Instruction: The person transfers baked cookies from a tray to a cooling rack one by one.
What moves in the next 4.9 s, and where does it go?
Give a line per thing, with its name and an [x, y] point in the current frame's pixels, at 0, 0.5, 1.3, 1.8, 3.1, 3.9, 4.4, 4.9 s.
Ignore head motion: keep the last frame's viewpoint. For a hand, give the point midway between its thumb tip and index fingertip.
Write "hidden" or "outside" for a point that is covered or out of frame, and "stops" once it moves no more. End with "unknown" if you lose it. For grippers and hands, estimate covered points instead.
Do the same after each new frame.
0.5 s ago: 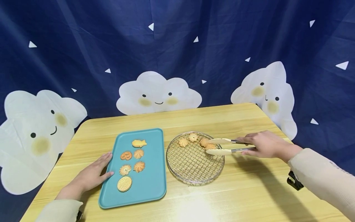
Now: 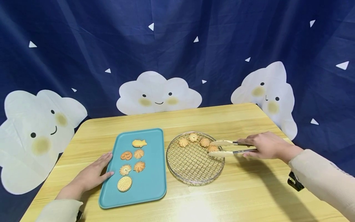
metal tongs with cream tips: [233, 148] [231, 145] [215, 144] [201, 146] [171, 154] [162, 161] [159, 161] [158, 162]
right hand: [240, 149] [239, 146] [221, 144] [204, 146] [176, 153] [166, 159] [162, 160] [162, 161]

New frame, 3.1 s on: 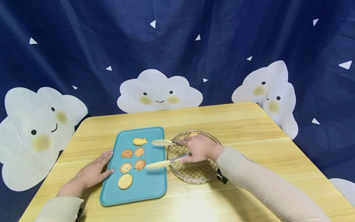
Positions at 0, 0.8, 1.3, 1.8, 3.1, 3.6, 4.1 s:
metal tongs with cream tips: [171, 153] [163, 159] [159, 160] [158, 160] [171, 148] [183, 143] [197, 142]
golden swirl cookie: [140, 165] [140, 165] [140, 165] [140, 165] [151, 150] [163, 143] [177, 142]
right hand: [177, 151] [167, 158] [163, 158] [162, 160] [177, 148] [189, 143] [203, 142]

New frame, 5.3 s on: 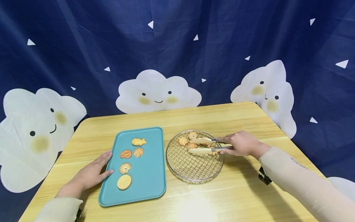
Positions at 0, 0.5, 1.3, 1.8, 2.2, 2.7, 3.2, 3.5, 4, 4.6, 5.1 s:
metal tongs with cream tips: [212, 146] [212, 146] [206, 145] [190, 148] [179, 151] [166, 156] [158, 161] [153, 166] [148, 170] [145, 173] [145, 173]
right hand: [219, 146] [219, 147] [211, 145] [196, 148] [184, 150] [172, 154] [163, 160] [158, 163] [153, 168] [150, 171] [150, 172]

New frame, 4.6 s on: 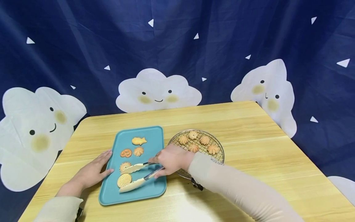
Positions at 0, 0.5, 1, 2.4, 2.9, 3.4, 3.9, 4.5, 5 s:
metal tongs with cream tips: [145, 172] [145, 173] [151, 165] [185, 143] [195, 141] [206, 142] [217, 146] [226, 152] [228, 154]
round patterned biscuit: [124, 180] [124, 180] [129, 172] [166, 144] [175, 142] [186, 144] [196, 150] [205, 158] [207, 161]
right hand: [150, 171] [150, 171] [156, 164] [192, 143] [201, 140] [213, 142] [224, 145] [232, 151] [234, 153]

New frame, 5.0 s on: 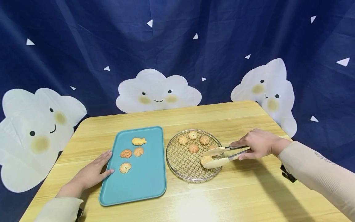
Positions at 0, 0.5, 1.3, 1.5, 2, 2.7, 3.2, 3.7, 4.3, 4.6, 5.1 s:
metal tongs with cream tips: [228, 154] [227, 153] [216, 150] [211, 149] [196, 147] [173, 152] [159, 155] [147, 159] [144, 162] stops
right hand: [234, 153] [233, 151] [222, 149] [217, 148] [202, 147] [178, 150] [163, 153] [152, 158] [148, 162] stops

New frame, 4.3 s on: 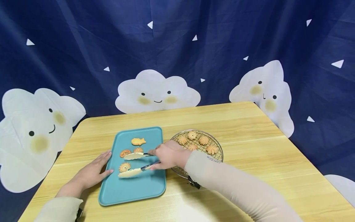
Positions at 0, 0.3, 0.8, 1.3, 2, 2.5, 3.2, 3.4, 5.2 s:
metal tongs with cream tips: [144, 162] [143, 163] [143, 163] [145, 160] [156, 151] [169, 146] [190, 145] stops
pale flower-shaped cookie: [125, 168] [125, 168] [124, 168] [125, 164] [134, 153] [148, 147] [170, 146] [172, 147] [177, 152]
right hand: [147, 162] [147, 163] [147, 164] [150, 160] [162, 151] [176, 147] [197, 146] stops

